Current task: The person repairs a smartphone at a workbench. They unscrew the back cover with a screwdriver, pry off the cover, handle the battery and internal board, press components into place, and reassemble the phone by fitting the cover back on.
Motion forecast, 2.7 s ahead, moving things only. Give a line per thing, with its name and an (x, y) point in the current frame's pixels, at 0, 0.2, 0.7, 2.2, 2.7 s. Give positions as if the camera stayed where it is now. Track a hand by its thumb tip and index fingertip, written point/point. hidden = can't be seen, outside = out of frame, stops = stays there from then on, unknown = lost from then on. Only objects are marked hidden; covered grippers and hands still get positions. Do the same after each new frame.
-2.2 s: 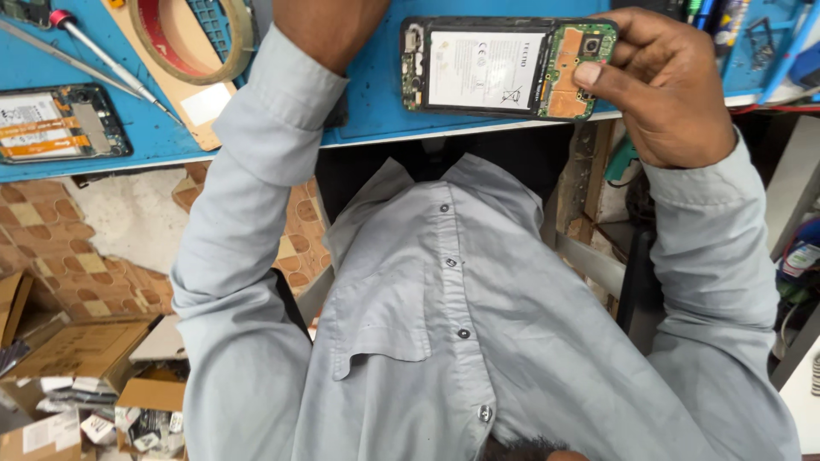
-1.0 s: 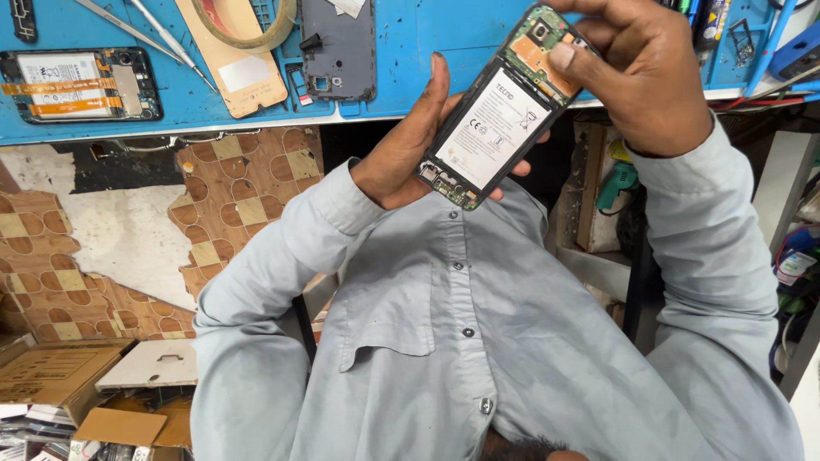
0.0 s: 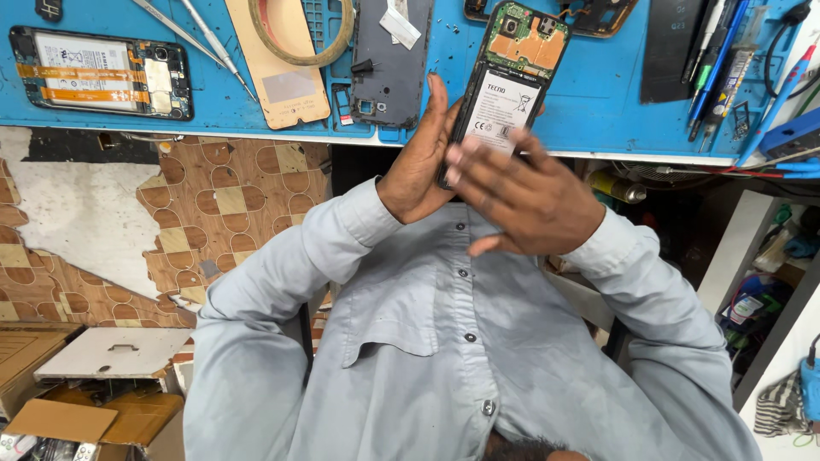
opened smartphone with green circuit board: (506, 96) (506, 98) (498, 102) (463, 90) (458, 90)
white Tecno phone battery: (500, 119) (500, 124) (497, 127) (473, 104) (467, 102)
left hand: (426, 85)/(513, 94) (430, 90)/(519, 95) (445, 114)/(520, 97) (431, 86)/(465, 55) (420, 84)/(458, 55)
right hand: (471, 252)/(460, 167) (492, 190)/(495, 160) (485, 186)/(488, 176) (536, 134)/(553, 136) (536, 137)/(551, 136)

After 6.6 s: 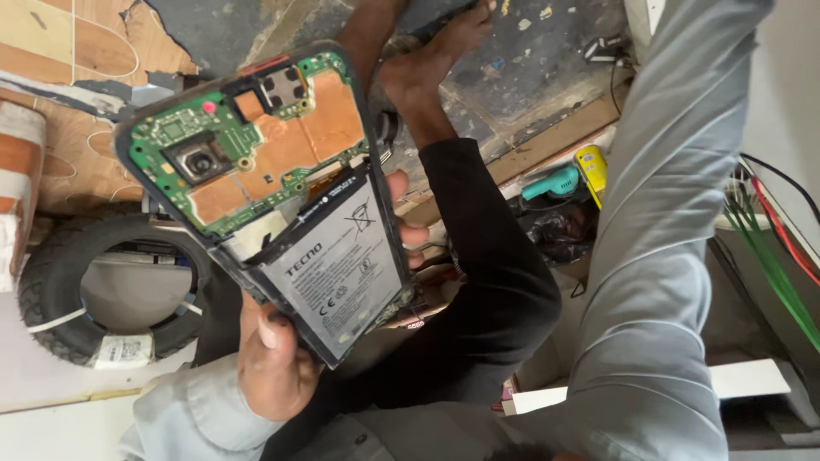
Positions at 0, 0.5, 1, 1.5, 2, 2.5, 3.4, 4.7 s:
opened smartphone with green circuit board: (288, 211) (289, 174) (335, 326) outside outside outside outside hidden
white Tecno phone battery: (333, 266) (321, 225) (357, 352) outside outside outside outside outside
left hand: (269, 318)/(283, 237) (231, 255)/(327, 147) (224, 418)/(389, 254) outside outside outside outside unknown

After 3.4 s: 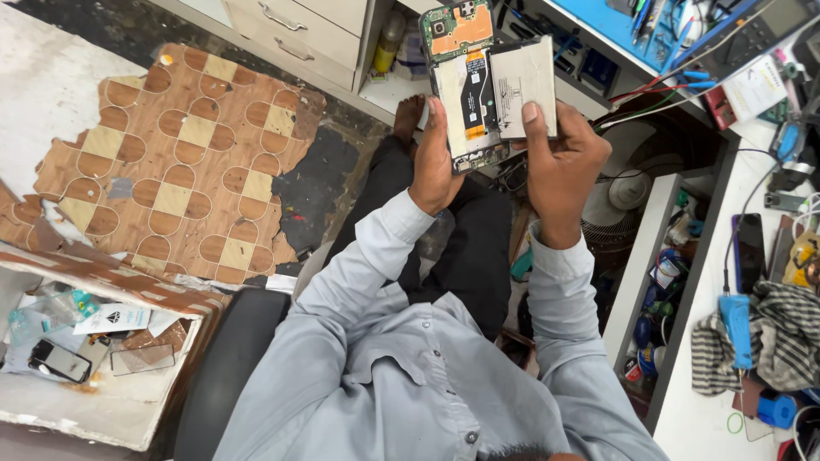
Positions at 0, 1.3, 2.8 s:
opened smartphone with green circuit board: (465, 87) outside outside
white Tecno phone battery: (525, 90) outside outside
left hand: (428, 102)/(474, 79) outside outside
right hand: (529, 106)/(528, 95) outside outside

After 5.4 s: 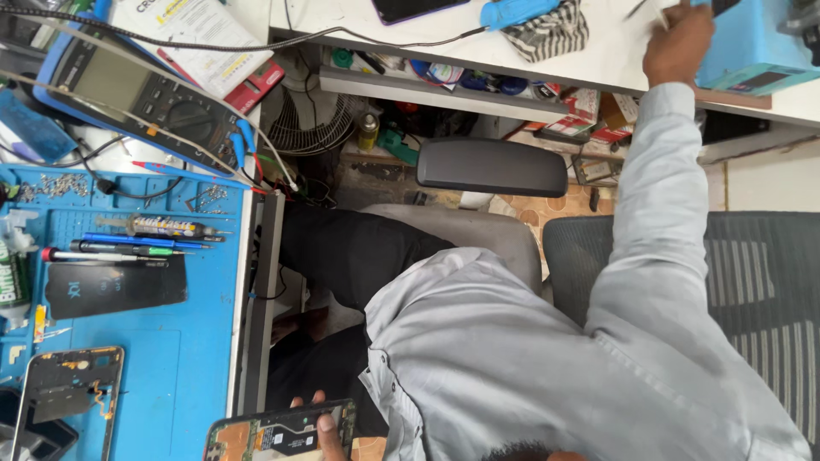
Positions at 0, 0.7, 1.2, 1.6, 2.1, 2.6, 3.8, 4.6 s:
opened smartphone with green circuit board: (279, 437) (290, 410) (257, 424) (244, 458) (232, 445) outside outside outside
white Tecno phone battery: hidden hidden (173, 256) (71, 314) (91, 306) stops
left hand: (323, 407)/(294, 403) (331, 395)/(276, 404) (281, 419)/(229, 414) outside/(215, 433) outside/(195, 432) outside outside outside/(79, 436)

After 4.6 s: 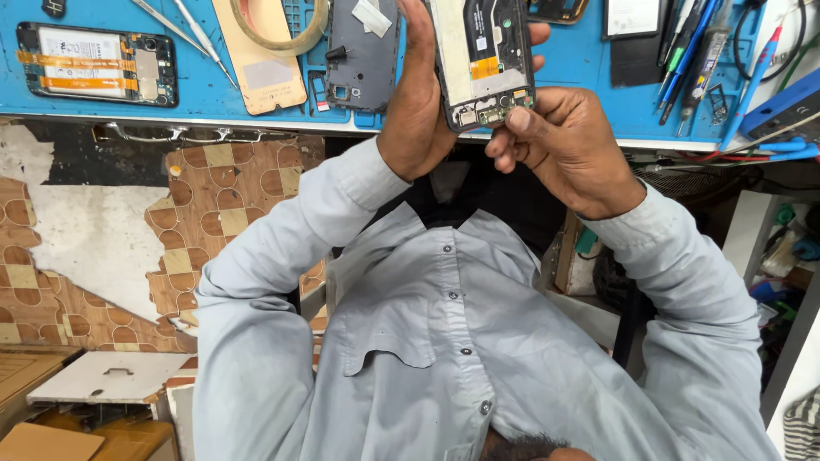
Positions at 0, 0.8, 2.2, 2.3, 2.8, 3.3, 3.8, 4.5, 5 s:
opened smartphone with green circuit board: (480, 28) (461, 34) (539, 140) (541, 141) (548, 152) (539, 145) (471, 67) (489, 79) (495, 90)
left hand: (399, 22)/(509, 4) (366, 19)/(496, 11) (487, 157)/(534, 93) (489, 164)/(534, 97) (497, 175)/(541, 114) (479, 152)/(537, 109) (397, 59)/(503, 41) (421, 69)/(516, 58) (445, 99)/(484, 40)
right hand: (520, 111)/(499, 122) (550, 109)/(531, 106) (573, 123)/(598, 120) (573, 126)/(599, 122) (578, 144)/(613, 140) (566, 156)/(589, 154) (508, 253)/(503, 247) (514, 184)/(523, 165) (507, 182)/(508, 165)

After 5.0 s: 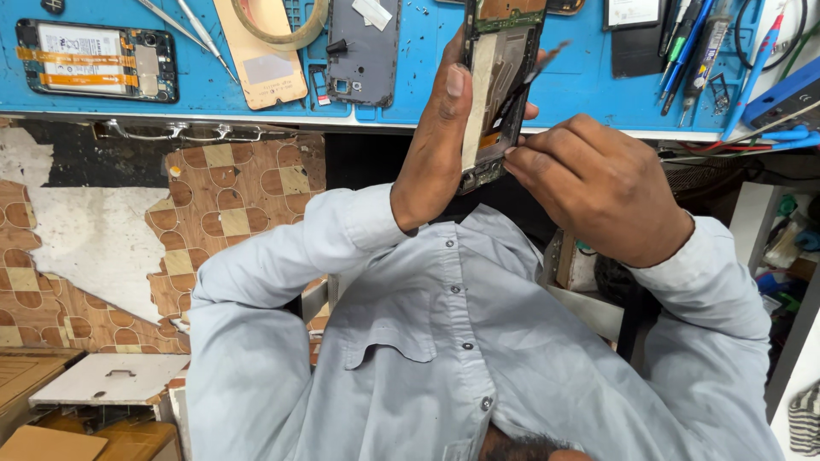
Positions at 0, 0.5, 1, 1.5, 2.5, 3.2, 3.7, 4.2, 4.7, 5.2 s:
opened smartphone with green circuit board: (500, 74) (488, 72) (492, 72) (493, 63) (490, 66) (516, 98) (515, 103) (479, 35) (515, 72) (515, 77)
left hand: (449, 82)/(488, 25) (446, 86)/(471, 28) (448, 68)/(481, 15) (437, 45)/(521, 40) (430, 50)/(520, 40) (462, 81)/(532, 87) (461, 84)/(528, 83) (520, 105)/outside (528, 120)/(488, 32) (476, 76)/(552, 47)
right hand: (512, 171)/(513, 152) (514, 157)/(506, 136) (506, 161)/(508, 147) (509, 160)/(524, 139) (502, 154)/(551, 98) (540, 115)/(542, 105) (547, 115)/(546, 109) (535, 100)/(567, 38) (547, 91)/(568, 67) (554, 87)/(568, 66)

